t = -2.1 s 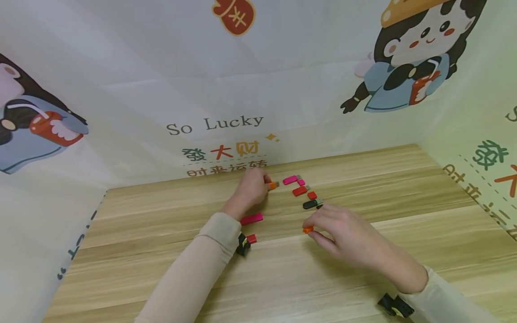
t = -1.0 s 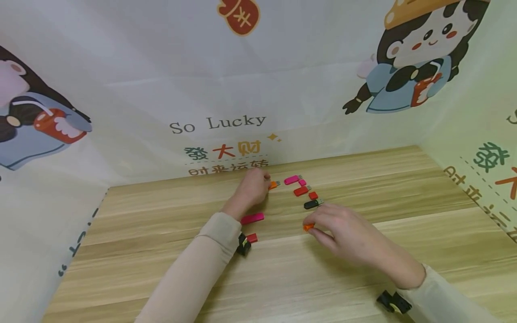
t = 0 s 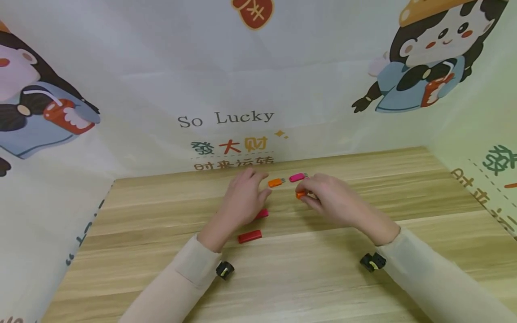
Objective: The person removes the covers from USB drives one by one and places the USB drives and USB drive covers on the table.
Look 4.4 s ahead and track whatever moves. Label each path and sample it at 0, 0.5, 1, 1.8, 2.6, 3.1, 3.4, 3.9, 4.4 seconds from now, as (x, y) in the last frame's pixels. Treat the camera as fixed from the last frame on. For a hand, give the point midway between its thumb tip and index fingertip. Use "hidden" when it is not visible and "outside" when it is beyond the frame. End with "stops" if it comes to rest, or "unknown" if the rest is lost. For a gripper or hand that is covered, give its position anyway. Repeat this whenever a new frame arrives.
orange USB cover: (301, 195) (293, 184) (288, 183) (286, 187) stops
left hand: (263, 181) (255, 192) (251, 200) (243, 207) (243, 206) (245, 203) (246, 200) (248, 198) (251, 204)
right hand: (290, 195) (284, 183) (280, 182) (276, 184) (277, 179) (279, 177) (281, 178) (284, 187) (291, 195)

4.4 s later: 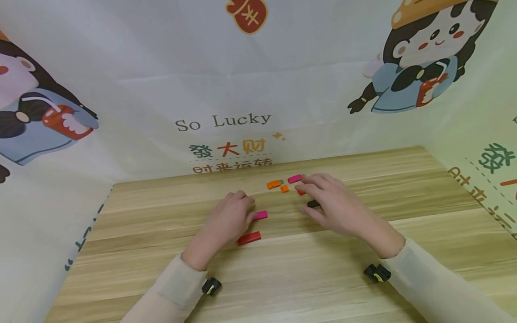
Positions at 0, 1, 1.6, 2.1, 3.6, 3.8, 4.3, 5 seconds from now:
pink USB drive: (257, 215) (257, 215) (258, 216) (259, 213) (279, 211) stops
pink USB cover: (264, 214) (264, 214) (264, 216) (265, 213) (288, 210) stops
left hand: (249, 206) (250, 213) (250, 214) (252, 211) (272, 208) stops
right hand: (289, 196) (296, 204) (296, 205) (294, 205) (280, 205) (279, 206) (279, 209) (278, 212)

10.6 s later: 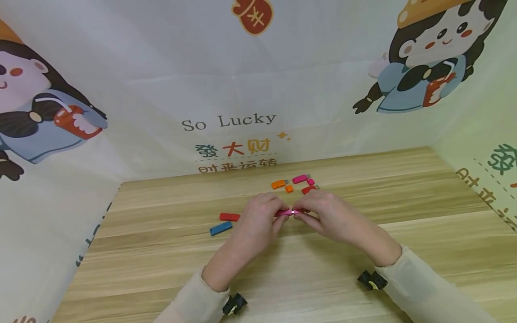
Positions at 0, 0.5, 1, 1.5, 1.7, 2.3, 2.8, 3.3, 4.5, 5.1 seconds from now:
pink USB drive: (285, 213) (283, 211) (279, 209) (279, 200) (280, 198) (283, 197) stops
pink USB cover: (297, 212) (305, 211) (313, 211) (318, 213) (320, 213) (323, 215) (324, 217) (325, 218) (321, 212) (311, 203)
left hand: (280, 211) (279, 210) (275, 207) (274, 198) (274, 197) (276, 194) (281, 194) (281, 194) (278, 188) (272, 188)
right hand: (284, 212) (292, 211) (298, 211) (304, 212) (306, 212) (309, 214) (311, 216) (312, 216) (308, 210) (300, 202)

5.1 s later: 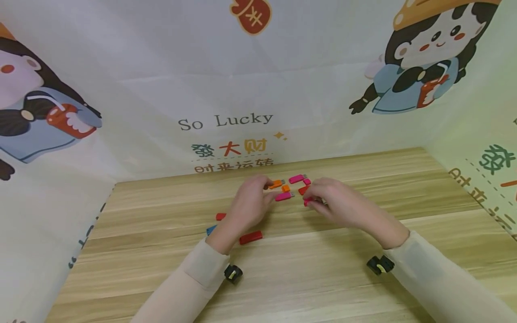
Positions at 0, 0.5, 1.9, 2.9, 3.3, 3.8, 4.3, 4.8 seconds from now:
pink USB cover: (308, 203) hidden (296, 202) stops
left hand: (269, 187) (262, 198) (239, 214) (237, 213) (238, 212) (241, 211) (244, 214) (246, 226)

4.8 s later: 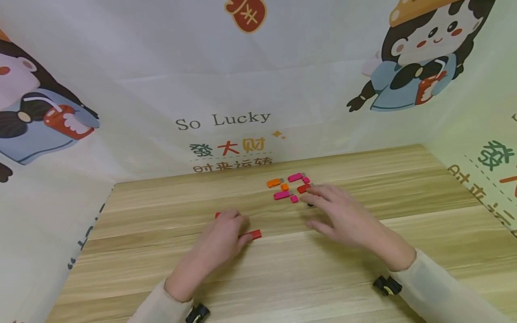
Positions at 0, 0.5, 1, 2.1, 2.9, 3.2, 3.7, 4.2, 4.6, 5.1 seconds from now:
red USB drive with cover: (252, 235) (252, 235) (251, 236) (251, 228) (263, 212) (269, 210) (278, 205) (282, 203) stops
left hand: (245, 226) (245, 230) (244, 232) (244, 226) (256, 210) (260, 208) (268, 204) (273, 203) stops
right hand: (294, 207) (293, 209) (295, 210) (294, 208) (285, 201) (282, 201) (278, 200) stops

